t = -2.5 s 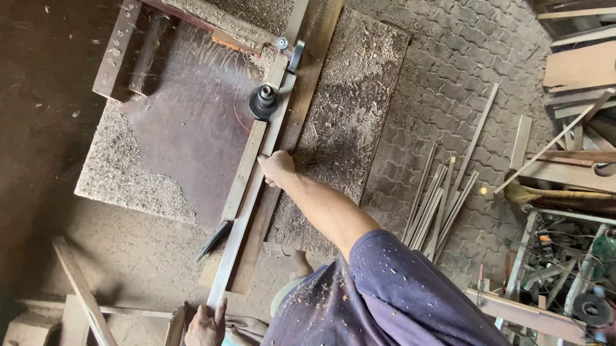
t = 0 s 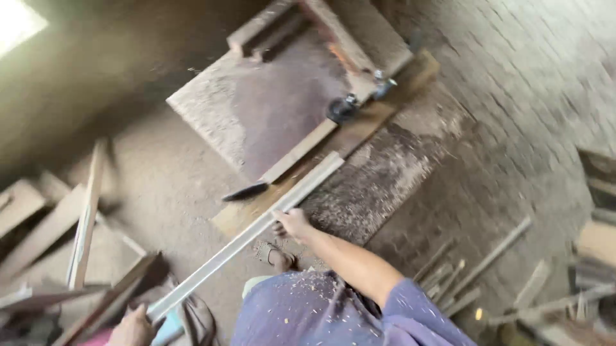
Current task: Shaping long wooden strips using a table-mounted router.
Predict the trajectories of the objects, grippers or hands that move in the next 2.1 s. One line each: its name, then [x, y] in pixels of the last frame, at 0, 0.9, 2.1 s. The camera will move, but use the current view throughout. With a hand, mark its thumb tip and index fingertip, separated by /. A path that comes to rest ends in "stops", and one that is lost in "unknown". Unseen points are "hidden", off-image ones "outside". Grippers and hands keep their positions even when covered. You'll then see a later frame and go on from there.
long pale wooden strip: [226, 252] [306, 295] outside
left hand: [161, 319]/[146, 319] [299, 334]/[300, 332] unknown
right hand: [274, 215]/[275, 222] [257, 140]/[251, 148] [366, 252]/[372, 241]

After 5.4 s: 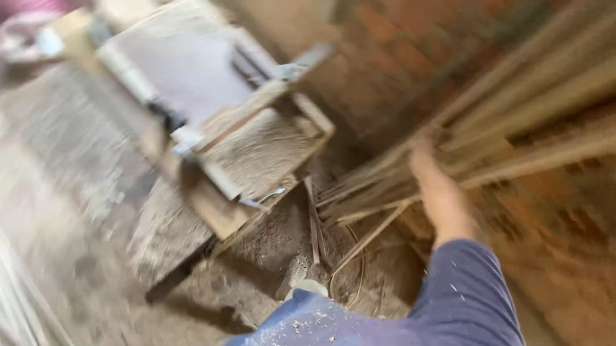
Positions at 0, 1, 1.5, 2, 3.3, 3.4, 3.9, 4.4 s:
long pale wooden strip: hidden [349, 37] outside [126, 99] [202, 279] [216, 265] [415, 155] [379, 167]
right hand: [417, 151]/[418, 149] [307, 196]/[311, 199] [271, 268]/[273, 249] [184, 280]/[180, 272] [300, 318]/[298, 301] [314, 326]/[323, 330] [394, 278]/[379, 291] [408, 316]/[400, 331]

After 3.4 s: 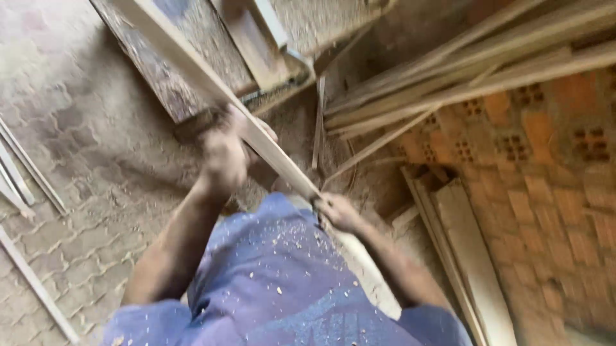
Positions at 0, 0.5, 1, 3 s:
long pale wooden strip: [245, 125] [490, 97] [435, 88] [340, 107]
left hand: [224, 116]/[253, 126] [236, 201]/[226, 201] [284, 152]/[276, 140] [121, 126]/[125, 135]
right hand: [315, 211]/[319, 215] [395, 198]/[373, 201] [385, 227]/[371, 233] [372, 270]/[364, 275]

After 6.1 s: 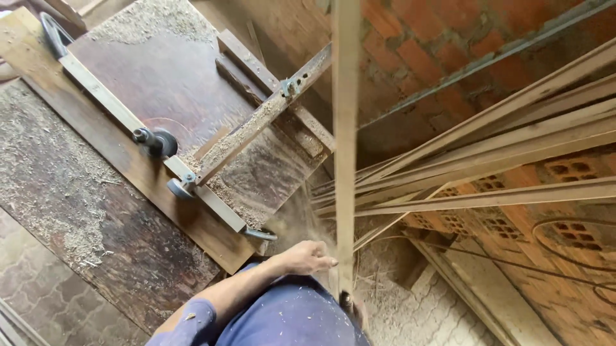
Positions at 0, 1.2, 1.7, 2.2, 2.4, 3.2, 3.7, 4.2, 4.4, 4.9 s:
long pale wooden strip: [346, 144] [278, 229] [272, 267] [299, 281] [293, 272] [276, 257] [260, 251] [256, 241] [260, 248] [254, 247]
left hand: [334, 263]/[320, 265] [226, 275]/[223, 265] [239, 266]/[261, 276] [264, 252]/[269, 262] [246, 230]/[252, 239] [201, 206]/[202, 202] [178, 192]/[187, 192] [174, 180]/[184, 179] [192, 209]/[192, 216] [187, 209]/[190, 210]
right hand: [344, 319]/[340, 322] outside outside outside [369, 335]/outside [349, 312]/[361, 333] [342, 318]/[355, 342] [336, 311]/[348, 335] [334, 309]/[347, 333] [327, 308]/[342, 333]

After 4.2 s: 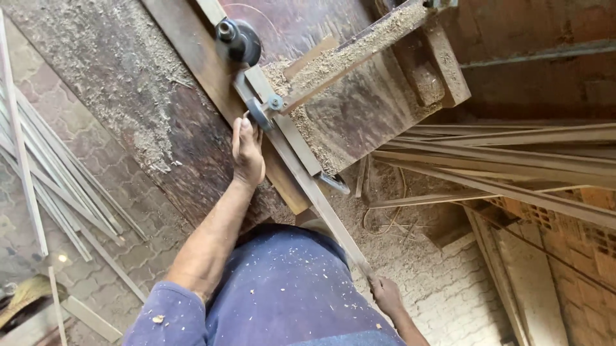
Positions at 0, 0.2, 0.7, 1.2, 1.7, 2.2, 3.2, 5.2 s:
long pale wooden strip: [318, 200] [318, 204] [313, 202] [312, 196] [314, 193] [316, 197] [316, 195] [307, 192]
left hand: [243, 126]/[253, 114] [259, 160]/[254, 152] [253, 163]/[253, 147] [256, 154]/[244, 141] [283, 167]/[286, 160] [281, 166]/[270, 145] [291, 174]/[267, 153] unknown
right hand: [371, 275]/[374, 295] [370, 275]/[374, 295] [364, 272]/[370, 294] [364, 270]/[372, 289] [364, 269]/[363, 279] [362, 265]/[370, 284] [360, 257]/[367, 273] [321, 207]/[322, 225]

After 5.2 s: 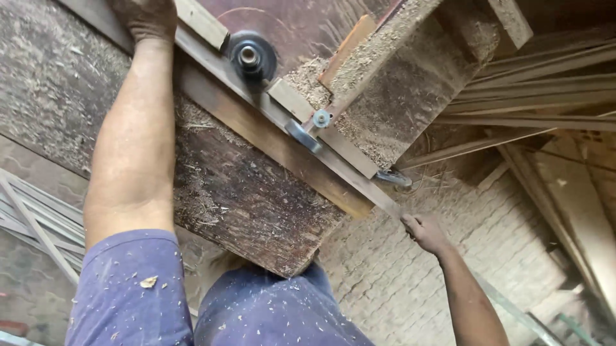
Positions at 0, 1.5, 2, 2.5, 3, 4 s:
long pale wooden strip: [385, 202] [310, 155] [326, 165] [316, 158] [296, 140] [297, 139]
right hand: [406, 215]/[410, 230] [327, 163]/[317, 163] [316, 152]/[304, 153] [344, 180]/[335, 184] [335, 170]/[324, 176] [340, 171]/[329, 174]

